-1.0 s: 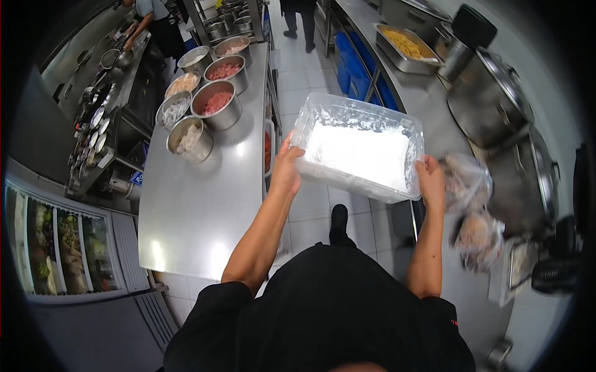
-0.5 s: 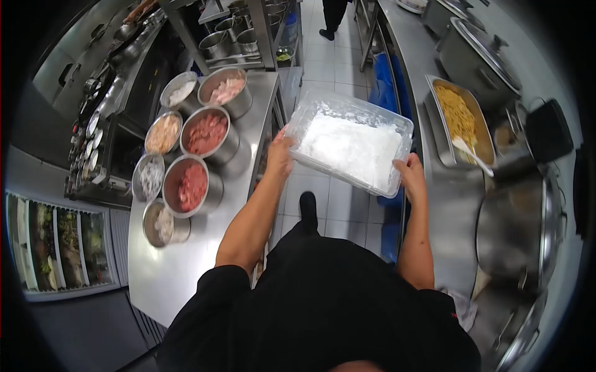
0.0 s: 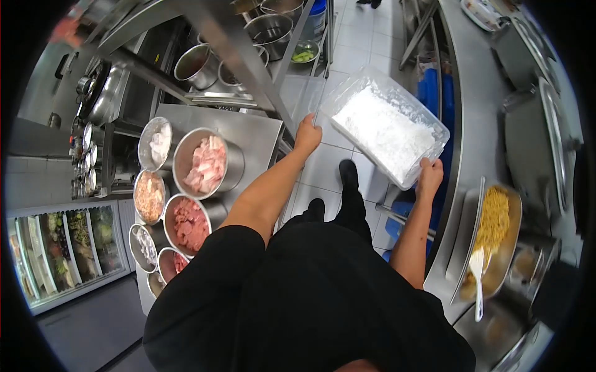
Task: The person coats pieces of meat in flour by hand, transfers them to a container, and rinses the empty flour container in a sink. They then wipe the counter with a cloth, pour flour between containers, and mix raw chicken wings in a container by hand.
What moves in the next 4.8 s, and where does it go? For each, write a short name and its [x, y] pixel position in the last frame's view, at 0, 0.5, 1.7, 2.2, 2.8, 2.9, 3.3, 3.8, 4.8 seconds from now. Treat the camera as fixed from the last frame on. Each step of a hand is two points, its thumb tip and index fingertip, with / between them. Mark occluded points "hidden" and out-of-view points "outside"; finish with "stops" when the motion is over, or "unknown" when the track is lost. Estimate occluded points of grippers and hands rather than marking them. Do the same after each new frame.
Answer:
clear plastic tub of flour: [384, 126] [368, 69] [284, 85] hidden hidden hidden hidden hidden hidden
left hand: [322, 126]/[310, 112] [310, 108]/[301, 91] [293, 113]/[286, 114] [354, 114]/[343, 103] [196, 320]/[186, 314] [197, 318]/[183, 313] [199, 314]/[179, 308] outside outside
right hand: [423, 160]/[424, 160] [405, 88]/[406, 88] [293, 99]/[301, 99] [321, 100]/[322, 93] [227, 291]/[210, 281] [216, 273]/[196, 262] [196, 246]/[171, 233] [229, 367]/[223, 365] outside

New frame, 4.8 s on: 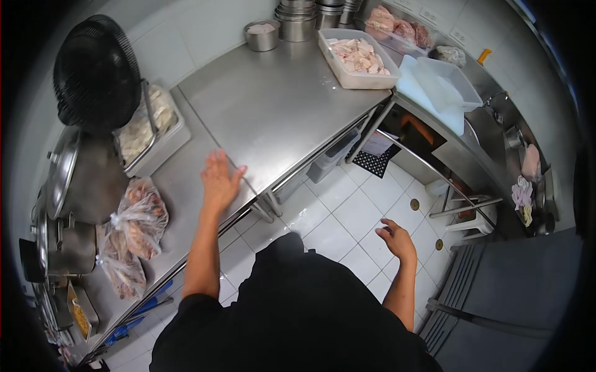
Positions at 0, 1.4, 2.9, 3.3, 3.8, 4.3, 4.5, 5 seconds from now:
translucent plastic tub for chicken wings: [358, 59] [311, 106] [324, 76] stops
pile of raw chicken wings: [357, 56] [315, 103] [316, 84] [322, 78] [321, 79] [331, 73] stops
left hand: [243, 169]/[222, 152] [269, 113]/[255, 104] [292, 82]/[276, 76] [294, 79]/[284, 62] [308, 94]/[307, 67] [337, 79]/[309, 68] [339, 95]/[314, 73] [330, 69]/[314, 62]
right hand: [378, 231]/[385, 222] [332, 63]/[329, 57] [305, 60]/[303, 66] [337, 78]/[325, 71] [340, 78]/[327, 61] [362, 77]/[346, 61] [369, 86]/[348, 63] [360, 68]/[351, 59]

